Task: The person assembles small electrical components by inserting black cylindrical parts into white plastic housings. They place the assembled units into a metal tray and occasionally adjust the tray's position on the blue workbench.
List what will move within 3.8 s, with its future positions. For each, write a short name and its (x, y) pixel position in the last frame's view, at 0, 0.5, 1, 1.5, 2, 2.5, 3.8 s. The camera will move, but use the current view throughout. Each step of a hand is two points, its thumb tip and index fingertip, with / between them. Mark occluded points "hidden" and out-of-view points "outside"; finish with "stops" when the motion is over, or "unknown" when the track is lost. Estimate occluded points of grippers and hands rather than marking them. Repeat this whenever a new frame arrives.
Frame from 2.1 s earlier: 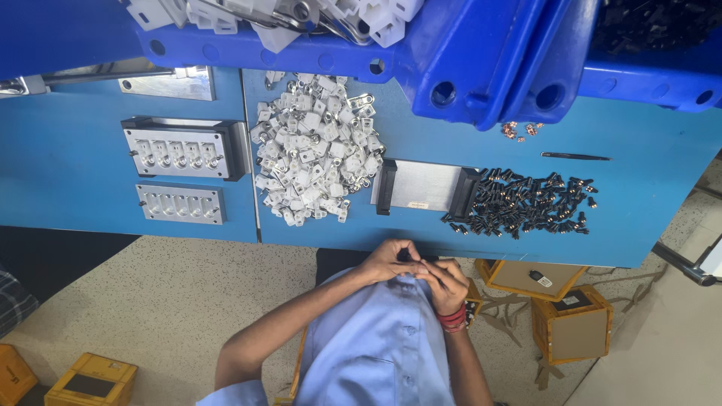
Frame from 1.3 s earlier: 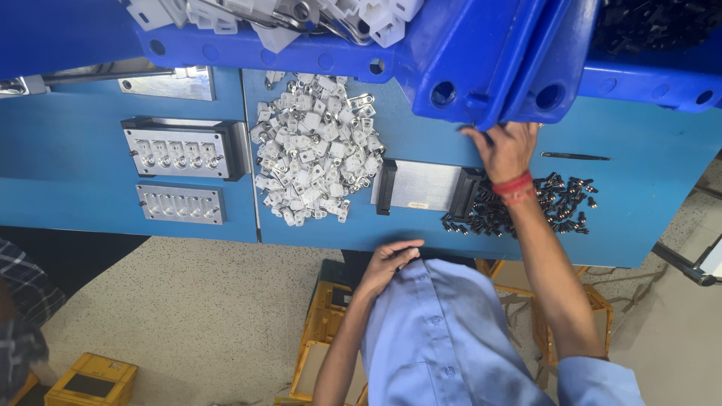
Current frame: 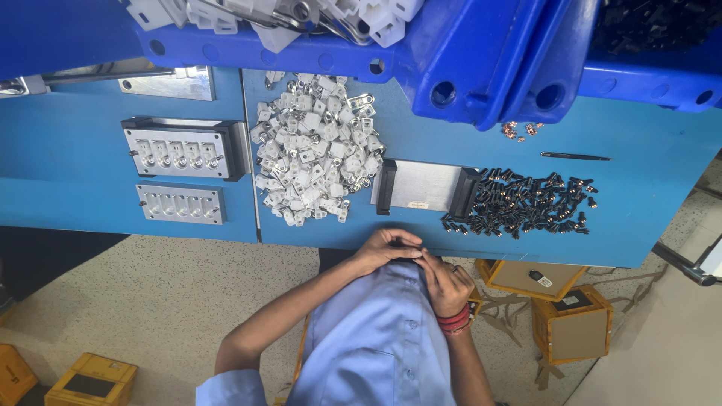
black cylindrical part: (416, 253) (432, 223) stops
left hand: (416, 255)/(419, 244) (405, 239)/(411, 235) (397, 244)/(404, 232) (424, 259)/(430, 250) (424, 277)/(429, 268) (417, 237)/(421, 238) (419, 256)/(422, 250)
right hand: (421, 261)/(427, 251) (431, 243)/(438, 220) (560, 79)/(558, 79) (435, 257)/(434, 251) (436, 276)/(440, 269) (443, 244)/(450, 229) (425, 265)/(435, 257)

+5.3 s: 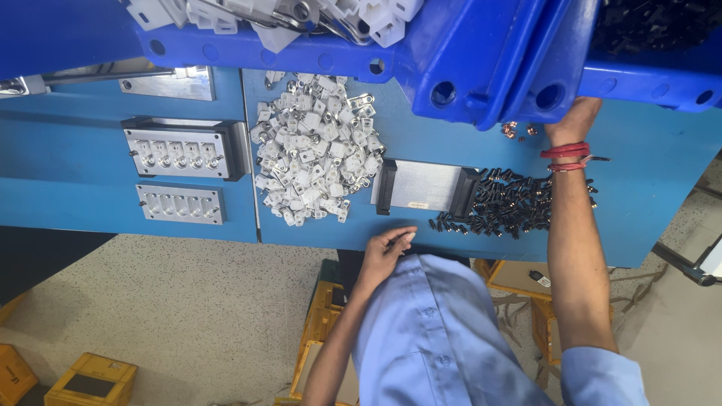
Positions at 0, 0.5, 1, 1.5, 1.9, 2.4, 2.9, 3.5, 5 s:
left hand: (411, 237)/(415, 228) (401, 247)/(404, 239) (381, 245)/(389, 240) (404, 251)/(410, 245) (421, 259)/(422, 250) (421, 280)/(424, 244) (391, 250)/(398, 239) (413, 240)/(414, 225) (324, 262)/(325, 250)
right hand: (586, 76)/(573, 76) (565, 94)/(567, 91) (552, 98)/(559, 105) (410, 263)/(409, 254) (428, 267)/(426, 262) (423, 289)/(417, 274) (419, 235)/(421, 223) (551, 106)/(549, 107) (362, 258)/(363, 243)

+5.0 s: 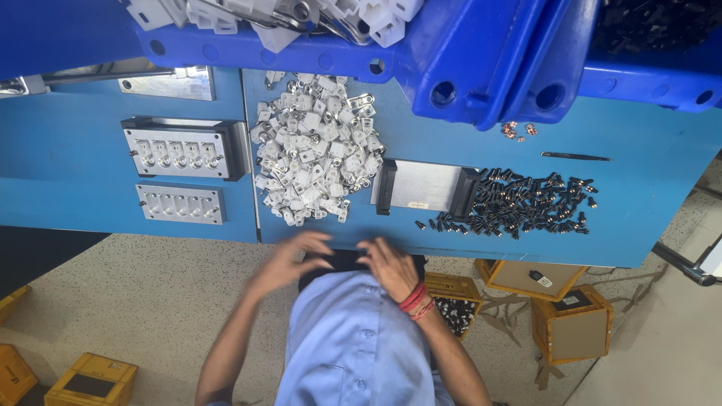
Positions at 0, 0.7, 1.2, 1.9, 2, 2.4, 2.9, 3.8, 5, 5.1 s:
five-slot metal tray: (180, 204) (299, 265) (429, 200) stops
black tweezers: (575, 156) (570, 155) (589, 163) hidden hidden hidden hidden hidden hidden (423, 269)
white plastic housing: hidden hidden hidden hidden hidden hidden (401, 250) (372, 236) (399, 193) (399, 193)
black cylindrical part: (420, 224) (420, 224) (420, 224) (420, 224) (420, 224) (420, 224) (420, 224) (420, 224) (405, 251) (401, 262)
black cylindrical part: hidden (406, 226) (404, 227) (402, 228) (401, 228) (403, 246) hidden hidden hidden hidden
left hand: (323, 263)/(325, 250) (308, 284)/(300, 247) (420, 216)/(449, 174) (360, 201)/(374, 181) (360, 203)/(372, 190) (367, 212)/(364, 206) (404, 257)/(404, 239) (378, 256)/(384, 227) (387, 248)/(384, 236) (386, 250)/(391, 233)
right hand: (362, 258)/(363, 243) (563, 161)/(569, 149) (590, 162)/(589, 158) (405, 234)/(403, 223) (405, 233)/(404, 222) (408, 253)/(405, 243) (404, 254)/(409, 245) (399, 274)/(396, 263) (407, 251)/(412, 245) (401, 265)/(406, 259)

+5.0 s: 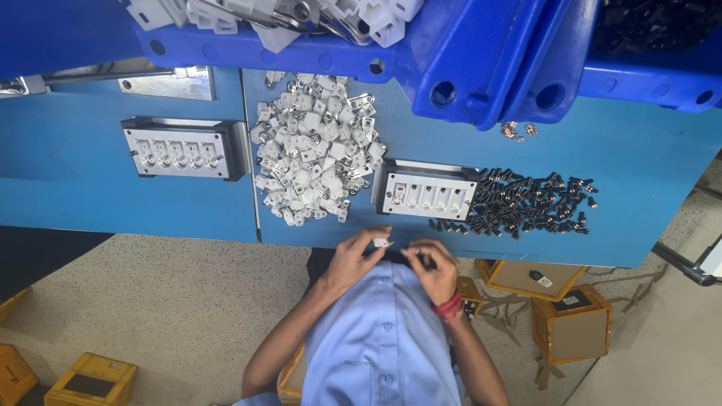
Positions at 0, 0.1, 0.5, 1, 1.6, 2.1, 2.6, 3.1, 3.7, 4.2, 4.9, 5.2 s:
black tweezers: hidden (422, 270) (418, 259) (409, 261) (398, 264) hidden hidden hidden hidden hidden hidden hidden
white plastic housing: (381, 241) (384, 241) (392, 255) (389, 257) (380, 256) (418, 220) (414, 195) stops
white plastic housing: hidden hidden hidden hidden hidden hidden hidden (373, 237) (398, 250) (375, 251) (409, 257) (429, 195)
left hand: (386, 248)/(383, 236) (386, 250)/(391, 233) (391, 259)/(403, 245) (395, 263)/(401, 245) (384, 267)/(393, 246) (341, 246)/(360, 220) (371, 223)/(363, 208) (383, 242)/(378, 228) (394, 256)/(404, 240) (382, 255)/(384, 239) (405, 288)/(410, 249) (368, 236)/(357, 215)
right hand: (407, 251)/(411, 245) (400, 265)/(406, 259) (401, 262)/(408, 251) (408, 265)/(410, 254) (399, 294)/(396, 285) (412, 231)/(423, 212) (433, 238)/(441, 225) (435, 235)/(443, 226) (405, 268)/(415, 258) (410, 297)/(405, 286) (405, 264)/(416, 243) (424, 209)/(439, 189)

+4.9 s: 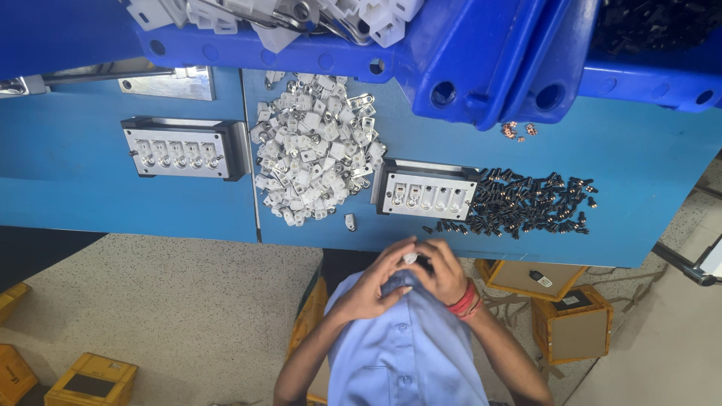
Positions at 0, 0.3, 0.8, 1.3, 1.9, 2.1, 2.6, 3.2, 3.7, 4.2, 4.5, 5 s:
black tweezers: hidden hidden hidden hidden hidden (399, 287) hidden hidden hidden hidden (420, 262) hidden
white plastic housing: (410, 257) (430, 195) stops
white plastic housing: (350, 222) (350, 228) (350, 236) (386, 258) (378, 251) (375, 254) (389, 243) (445, 198) stops
white plastic housing: hidden hidden hidden hidden hidden hidden hidden hidden (347, 219) (402, 253) (399, 251) (383, 258)
left hand: (406, 288)/(411, 249) (368, 235)/(357, 214) (354, 245)/(352, 229) (379, 258)/(394, 246) (384, 256)/(387, 239) (379, 259)/(385, 241) (393, 272)/(391, 229) (352, 200)/(324, 196) (357, 221)/(341, 216) (399, 259)/(405, 241) (394, 258)/(400, 234) (386, 262)/(391, 245)
right hand: (405, 264)/(416, 242) (425, 209)/(439, 189) (420, 239)/(426, 231) (387, 269)/(401, 257) (413, 271)/(408, 260) (399, 304)/(394, 292) (408, 275)/(406, 257) (438, 214)/(455, 188) (431, 235)/(438, 223) (404, 258)/(412, 247) (403, 262)/(409, 251) (400, 260)/(400, 250)

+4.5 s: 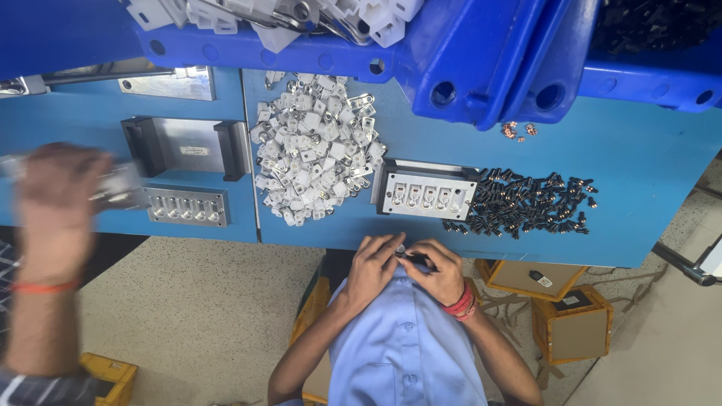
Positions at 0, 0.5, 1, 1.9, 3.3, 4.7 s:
five-slot metal tray: (429, 196) (429, 196) (429, 196) (428, 205) (176, 150) (176, 151)
five-slot metal tray: (185, 206) (185, 206) (185, 206) (185, 206) (185, 206) (428, 196)
black tweezers: (421, 262) hidden hidden hidden hidden (499, 298)
white plastic housing: (399, 193) (399, 193) (399, 193) (398, 196) hidden (144, 150)
white plastic housing: (414, 195) (414, 195) (414, 195) (413, 200) hidden (160, 151)
white plastic housing: (429, 196) (429, 196) (429, 196) (428, 205) hidden (176, 151)
white plastic housing: (443, 198) (443, 198) (443, 198) (443, 209) (193, 151) (193, 152)
white plastic housing: (399, 250) (383, 258) (391, 257) (459, 214) (209, 151) (209, 152)
left hand: (394, 257)/(401, 234) (387, 261)/(392, 245) (390, 261)/(397, 244) (415, 223)/(418, 210) (205, 161)/(168, 136) (453, 223)/(455, 171)
right hand: (404, 262)/(410, 251) (401, 260)/(401, 250) (407, 290)/(401, 278) (456, 234)/(481, 211) (354, 258)/(357, 243) (480, 322)/(505, 310)

